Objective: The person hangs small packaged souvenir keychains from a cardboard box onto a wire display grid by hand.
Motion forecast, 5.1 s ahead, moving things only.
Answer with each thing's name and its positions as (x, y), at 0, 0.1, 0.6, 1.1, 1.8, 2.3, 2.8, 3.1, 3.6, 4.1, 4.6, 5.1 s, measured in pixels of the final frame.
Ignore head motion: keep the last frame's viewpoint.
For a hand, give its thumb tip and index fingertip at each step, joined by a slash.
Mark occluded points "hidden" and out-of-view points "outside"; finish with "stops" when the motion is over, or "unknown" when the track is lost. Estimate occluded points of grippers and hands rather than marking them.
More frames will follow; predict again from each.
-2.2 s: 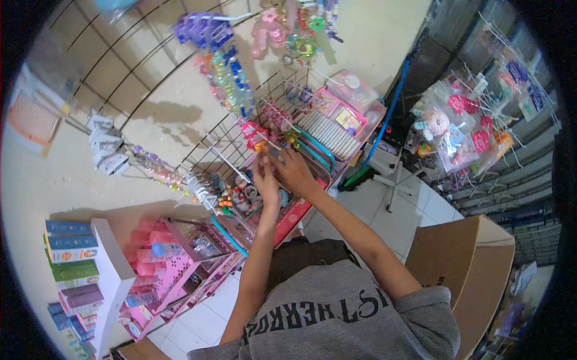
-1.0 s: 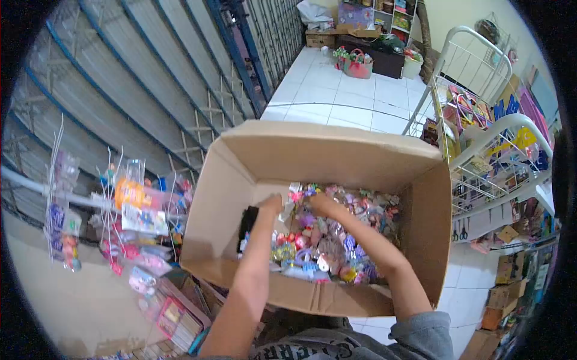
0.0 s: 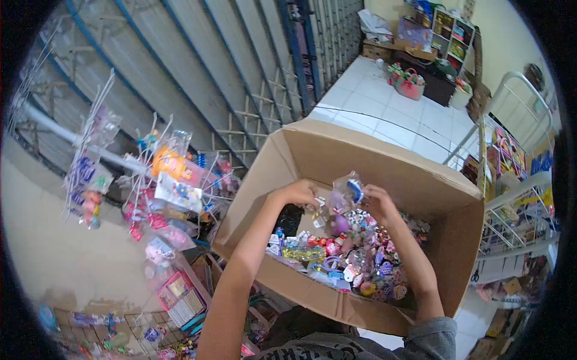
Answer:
blue keychain in clear bag with purple card: (348, 190) (338, 189) (169, 259) (145, 348) (179, 354) (160, 331) (163, 331) (162, 332) (161, 335) hidden hidden hidden
yellow bead keychain with white card: (318, 211) (306, 211) (148, 299) outside outside outside outside outside outside outside hidden hidden
left hand: (316, 210)/(314, 199) (303, 213)/(303, 199) (138, 295)/(142, 279) outside outside outside outside outside outside outside unknown
right hand: (364, 194)/(361, 194) (358, 188)/(355, 189) (181, 247)/(169, 245) (146, 342)/(149, 342) (189, 347)/(183, 349) (174, 325)/(166, 329) (174, 327)/(168, 328) (173, 328)/(168, 329) (166, 333)/(163, 332) outside unknown

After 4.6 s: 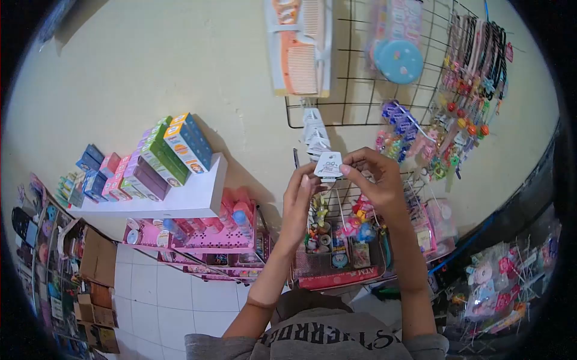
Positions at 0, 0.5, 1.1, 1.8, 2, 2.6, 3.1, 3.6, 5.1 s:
yellow bead keychain with white card: (326, 178) (318, 160) (339, 170) hidden hidden hidden hidden hidden hidden
pink bead keychain with white card: hidden hidden hidden outside outside outside hidden hidden (328, 162)
white figurine keychain with white card: hidden hidden hidden outside outside hidden hidden hidden (336, 191)
left hand: (310, 177)/(318, 165) (289, 134)/(313, 130) (288, 214)/(299, 201) unknown
right hand: (345, 170)/(345, 162) (330, 145)/(331, 140) (440, 238)/(441, 227) unknown

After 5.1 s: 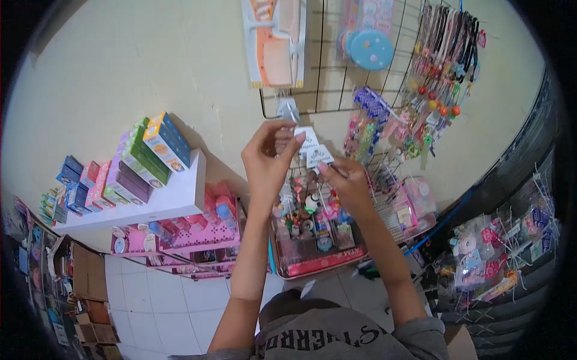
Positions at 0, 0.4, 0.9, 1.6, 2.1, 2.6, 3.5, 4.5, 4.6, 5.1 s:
pink bead keychain with white card: (305, 148) (301, 161) (290, 146) stops
white figurine keychain with white card: (316, 175) (344, 190) (318, 228) (293, 224) hidden hidden hidden hidden hidden hidden
blue bead strap in clear packet: hidden hidden hidden hidden hidden hidden hidden outside outside (475, 348)
yellow bead strap in clear packet: (392, 359) (392, 359) (392, 359) (392, 359) (392, 359) (392, 359) outside outside outside (486, 347)
left hand: (299, 137)/(290, 126) (296, 138)/(300, 129) (285, 137)/(283, 122) (283, 219)/(284, 214) (407, 292)/(411, 285) outside outside outside outside (498, 329)/(495, 328)
right hand: (321, 167)/(314, 162) (347, 186)/(341, 184) (319, 223)/(318, 219) (293, 220)/(294, 219) (451, 306)/(452, 293) outside outside unknown

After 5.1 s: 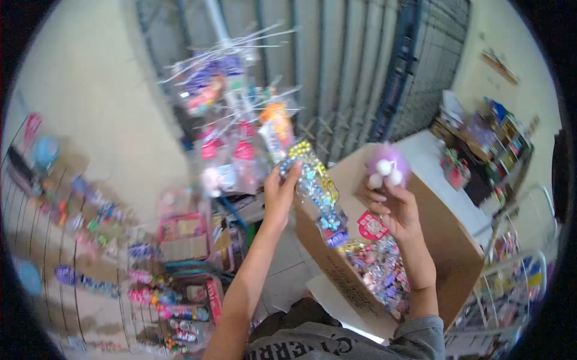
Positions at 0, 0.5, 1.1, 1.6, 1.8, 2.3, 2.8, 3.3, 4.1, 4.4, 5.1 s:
purple pompom keychain with pink tag: (386, 168) (115, 215) (114, 294) (153, 282) (175, 290) (167, 282) (169, 283) (172, 281) (168, 298) stops
blue bead strap in clear packet: (315, 198) (169, 324) outside (196, 350) (204, 343) (204, 353) outside outside outside outside (112, 308)
yellow bead strap in clear packet: (320, 180) (152, 308) (161, 359) (174, 347) (178, 347) (185, 347) (178, 356) (177, 358) outside outside outside
left hand: (297, 164)/(299, 162) (140, 288)/(153, 274) (151, 343)/(153, 330) (162, 320)/(169, 312) (177, 319)/(173, 316) (172, 335)/(174, 329) (166, 346)/(168, 336) (165, 347)/(166, 337) outside outside outside
right hand: (387, 180)/(374, 169) (124, 218)/(118, 236) (119, 299)/(111, 303) (152, 292)/(147, 287) (174, 309)/(166, 290) (163, 294)/(162, 282) (163, 294)/(163, 289) (165, 295)/(164, 282) (179, 322)/(180, 326) (193, 357)/(194, 353) (92, 289)/(92, 285)

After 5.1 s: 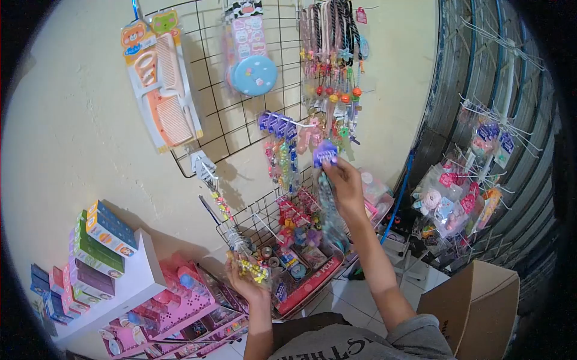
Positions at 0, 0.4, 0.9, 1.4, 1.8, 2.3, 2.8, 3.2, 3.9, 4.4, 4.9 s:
blue bead strap in clear packet: (328, 196) (316, 173) (296, 164) (296, 164) (296, 164) (296, 164) hidden hidden hidden hidden hidden
yellow bead strap in clear packet: (256, 272) (256, 272) (249, 260) (269, 239) (320, 188) (310, 181) (297, 171) stops
yellow bead strap in clear packet: hidden hidden hidden hidden hidden hidden hidden (485, 333) (435, 336) (461, 340) (521, 308)
red plush keychain with pink tag: hidden hidden hidden hidden hidden hidden hidden (484, 315) (417, 317) (441, 318) (500, 297)
left hand: (234, 264)/(229, 259) (236, 264)/(229, 260) (223, 266)/(219, 250) (243, 262)/(227, 242) (295, 248)/(286, 233) (284, 250)/(281, 239) (381, 252)/(381, 239) (523, 300)/(524, 296) (434, 327)/(443, 313) (462, 318)/(461, 316) (523, 266)/(521, 264)
right hand: (326, 165)/(323, 162) (318, 137)/(312, 142) (309, 144)/(309, 141) (311, 226)/(305, 215) (318, 147)/(321, 134) (314, 140)/(315, 130) (403, 204)/(402, 192) (501, 318)/(501, 314) (442, 344)/(444, 339) (463, 349)/(466, 345) unknown

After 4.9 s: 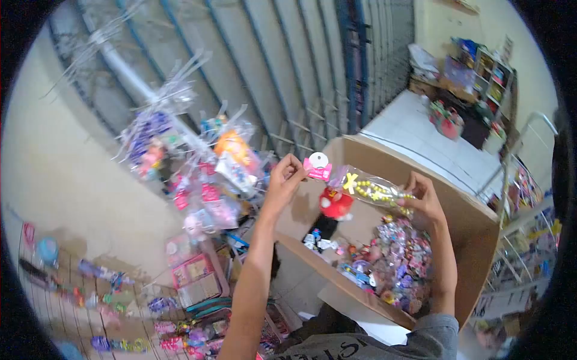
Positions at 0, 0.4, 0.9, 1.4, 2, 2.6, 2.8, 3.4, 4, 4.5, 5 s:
yellow bead strap in clear packet: (371, 190) (174, 262) (120, 349) (125, 339) (125, 345) (127, 338) (128, 343) (128, 343) (128, 343) (128, 343) hidden
red plush keychain with pink tag: (334, 202) (201, 283) outside outside outside outside outside (205, 355) (195, 345) (192, 349) hidden
left hand: (310, 168)/(304, 172) (138, 271)/(145, 266) outside outside outside outside outside (198, 356)/(191, 358) (193, 347)/(187, 344) (202, 346)/(198, 353) (272, 204)/(268, 195)
right hand: (399, 202)/(412, 192) (224, 257)/(235, 235) (139, 339)/(133, 338) (152, 336)/(149, 337) (151, 341)/(147, 343) (153, 338)/(144, 342) (165, 345)/(160, 353) (196, 349)/(196, 347) (189, 348)/(182, 346) (208, 336)/(204, 333) (348, 214)/(343, 205)

